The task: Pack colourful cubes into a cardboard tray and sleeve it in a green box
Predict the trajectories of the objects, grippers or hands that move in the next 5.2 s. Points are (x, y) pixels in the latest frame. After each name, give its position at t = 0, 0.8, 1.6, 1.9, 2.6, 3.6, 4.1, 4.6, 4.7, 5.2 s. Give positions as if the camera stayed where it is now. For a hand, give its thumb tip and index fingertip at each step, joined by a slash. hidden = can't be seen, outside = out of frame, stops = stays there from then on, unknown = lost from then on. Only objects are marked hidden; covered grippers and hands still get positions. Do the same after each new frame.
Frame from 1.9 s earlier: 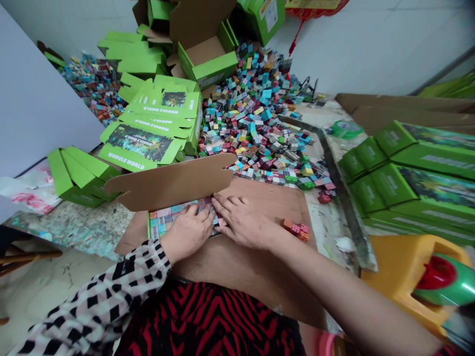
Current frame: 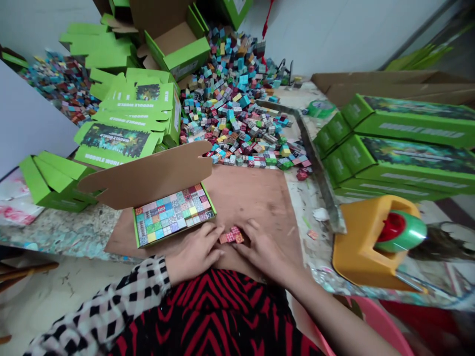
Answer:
green cardboard box of cubes: (172, 213) (172, 213) (172, 213) (172, 213) (172, 213) (174, 210) (221, 206) (223, 211) (222, 212) (223, 217)
bunch of red and orange cubes: (232, 236) (231, 239) (196, 217) (190, 214) (193, 215) (201, 215) (246, 221) (248, 226) (248, 227) (245, 231)
row of maroon and pink cubes: (202, 200) (202, 200) (202, 200) (202, 200) (202, 200) (202, 197) (251, 204) (255, 212) (255, 211) (255, 217)
left hand: (221, 250)/(227, 230) (226, 246)/(229, 239) (190, 222)/(198, 206) (169, 220)/(180, 210) (189, 231)/(193, 216) (144, 235)/(124, 218) (186, 208)/(168, 186) (183, 191)/(180, 201) (182, 194)/(179, 206) (182, 211)/(186, 211)
right hand: (237, 241)/(231, 228) (244, 239)/(236, 240) (209, 217)/(207, 219) (204, 212)/(208, 218) (208, 211)/(205, 215) (212, 204)/(206, 199) (262, 198)/(269, 188) (269, 194)/(272, 197) (268, 197)/(270, 204) (266, 212)/(263, 218)

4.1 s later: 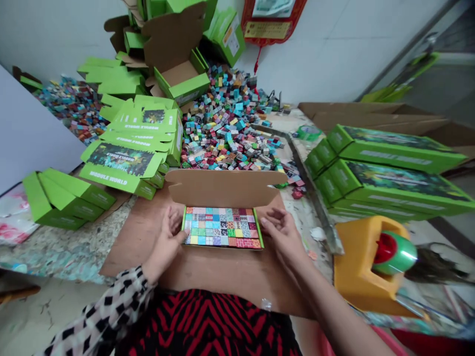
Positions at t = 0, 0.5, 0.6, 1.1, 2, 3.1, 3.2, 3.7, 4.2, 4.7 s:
green cardboard box of cubes: (221, 224) (223, 229) (223, 231) (223, 236) (223, 239) stops
bunch of red and orange cubes: (247, 242) (249, 251) (249, 252) (249, 255) stops
row of maroon and pink cubes: (251, 223) (255, 231) (255, 231) (255, 237) (256, 240) (258, 244) (258, 244) hidden hidden hidden
left hand: (187, 227)/(170, 203) (184, 209)/(181, 219) (184, 212)/(180, 224) (183, 230)/(187, 230) (182, 232)/(182, 229) (184, 232)/(187, 218) (184, 232)/(188, 220) (185, 234)/(185, 219) (186, 232)/(186, 216) (187, 230)/(187, 216)
right hand: (261, 218)/(267, 207) (268, 215)/(271, 217) (266, 217)/(269, 224) (266, 233)/(262, 238) (267, 236)/(263, 229) unknown

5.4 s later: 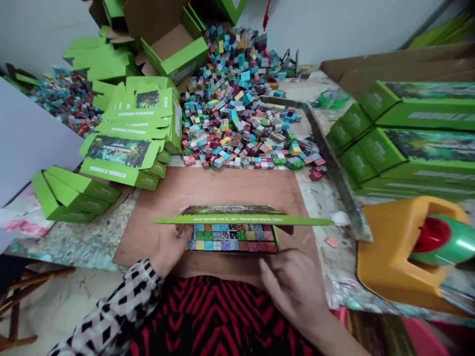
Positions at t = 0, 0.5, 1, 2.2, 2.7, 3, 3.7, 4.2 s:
green cardboard box of cubes: (232, 229) (233, 224) (233, 224) (231, 237) (228, 239) (229, 235) (230, 209) (227, 214)
left hand: (188, 223)/(190, 206) (186, 224)/(190, 203) (189, 228)/(191, 209) (186, 247)/(194, 227) (185, 260)/(197, 244) (195, 253)/(202, 230) (198, 198)/(199, 191) (194, 210)/(199, 196)
right hand: (262, 257)/(268, 263) (197, 246)/(196, 237) (215, 261)/(217, 259) (281, 251)/(270, 230) (280, 255)/(267, 236) (274, 258)/(270, 226) (260, 219)/(263, 192) (265, 223)/(263, 197)

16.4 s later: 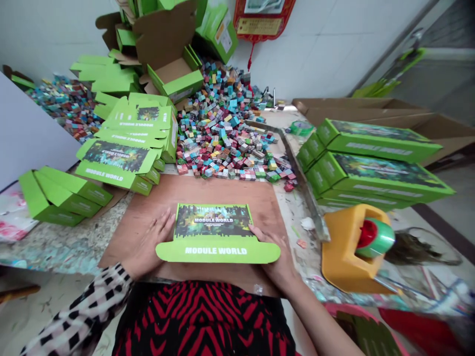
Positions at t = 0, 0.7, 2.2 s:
green cardboard box of cubes: (214, 227) (216, 211) (222, 212)
left hand: (174, 244)/(174, 217) (187, 203)/(190, 197) (192, 203)/(193, 201)
right hand: (257, 246)/(248, 227) (250, 222)/(249, 204) (245, 220)/(254, 198)

